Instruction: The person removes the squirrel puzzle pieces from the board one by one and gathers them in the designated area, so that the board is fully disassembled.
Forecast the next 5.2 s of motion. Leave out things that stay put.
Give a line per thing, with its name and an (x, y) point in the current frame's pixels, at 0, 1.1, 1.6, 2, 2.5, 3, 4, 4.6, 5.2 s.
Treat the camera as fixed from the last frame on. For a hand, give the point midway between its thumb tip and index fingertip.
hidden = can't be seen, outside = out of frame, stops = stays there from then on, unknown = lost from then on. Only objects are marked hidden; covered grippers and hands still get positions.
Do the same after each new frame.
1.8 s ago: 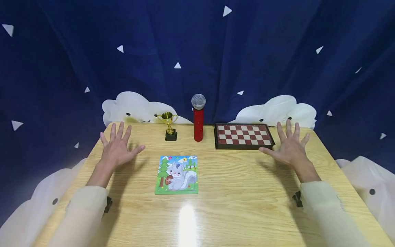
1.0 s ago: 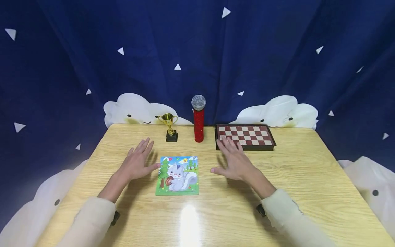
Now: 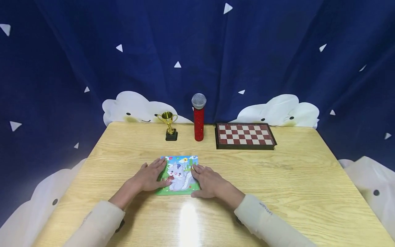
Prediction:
squirrel puzzle board: (178, 175) (202, 180) stops
puzzle piece with sun and small trees: (191, 162) (191, 162) (191, 162) (191, 162) (191, 162) (214, 166) (217, 166) (245, 164) (264, 166)
left hand: (170, 171) (192, 177) (198, 175) (210, 184) (211, 187) (211, 187) unknown
right hand: (192, 182) (216, 188) (217, 177) (217, 167) (215, 168) (215, 170) (221, 161) (248, 157) (268, 160)

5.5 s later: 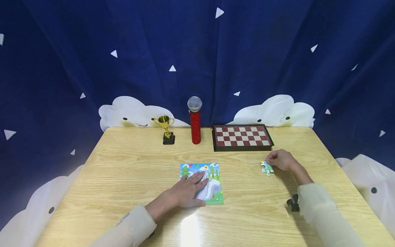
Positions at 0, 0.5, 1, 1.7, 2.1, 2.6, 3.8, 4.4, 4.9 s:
puzzle piece with blue sky: (200, 168) (200, 168) (200, 168) (200, 168) (200, 168) (199, 168) (229, 161) (249, 166) (250, 166)
right hand: (269, 162) (268, 162) (240, 161) (207, 168) (206, 168) (205, 167) (236, 156) (254, 161) (256, 162)

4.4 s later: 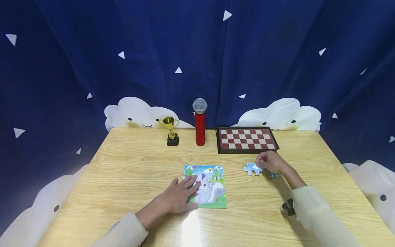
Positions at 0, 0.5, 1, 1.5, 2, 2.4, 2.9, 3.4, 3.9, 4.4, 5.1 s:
puzzle piece with green treetop: (191, 171) (191, 171) (191, 171) (191, 171) (191, 171) (191, 171) (191, 172) (191, 171) (200, 168) (220, 166) (239, 168)
left hand: (201, 193) (201, 193) (202, 193) (199, 197) (199, 201) (199, 201) unknown
right hand: (259, 164) (260, 165) (247, 163) (219, 165) (202, 168) (198, 171) (198, 170) (198, 168) (208, 163) (228, 161) (245, 164)

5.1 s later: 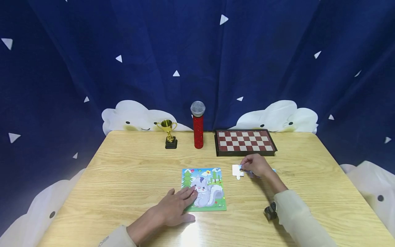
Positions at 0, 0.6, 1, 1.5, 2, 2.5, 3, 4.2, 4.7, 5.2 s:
puzzle piece with squirrel tail: (216, 188) (216, 188) (216, 188) (216, 188) (216, 189) (216, 189) (216, 189) (249, 184) (266, 190) (273, 191)
left hand: (198, 205) (199, 203) (202, 204) (211, 208) unknown
right hand: (243, 166) (242, 165) (230, 172) (217, 179) (216, 182) (217, 182) (218, 181) (254, 179) (271, 184) (279, 186)

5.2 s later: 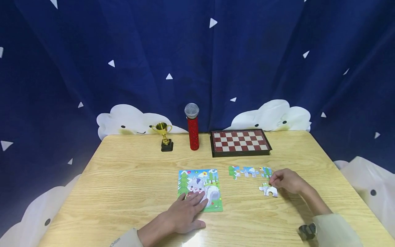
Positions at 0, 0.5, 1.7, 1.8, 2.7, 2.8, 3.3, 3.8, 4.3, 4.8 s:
puzzle piece with squirrel face: (199, 187) (199, 187) (199, 187) (199, 187) (199, 189) (199, 189) (199, 188) (213, 185) (234, 185) (248, 187)
right hand: (274, 184) (274, 183) (211, 178) (209, 179) (201, 182) (201, 182) (201, 179) (215, 175) (236, 175) (249, 177)

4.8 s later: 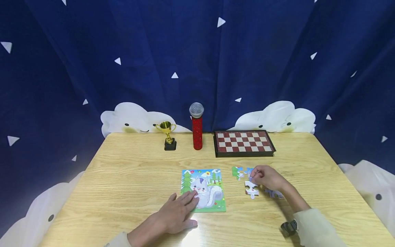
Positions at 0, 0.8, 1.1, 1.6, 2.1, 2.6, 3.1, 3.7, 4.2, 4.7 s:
puzzle piece with tree and acorn: (189, 188) (189, 188) (189, 188) (189, 188) (189, 188) (189, 188) (190, 189) (189, 188) (195, 184) (215, 182)
right hand: (253, 178) (258, 181) (251, 179) (228, 177) (207, 180) (197, 185) (196, 185) (196, 183) (203, 180) (224, 177)

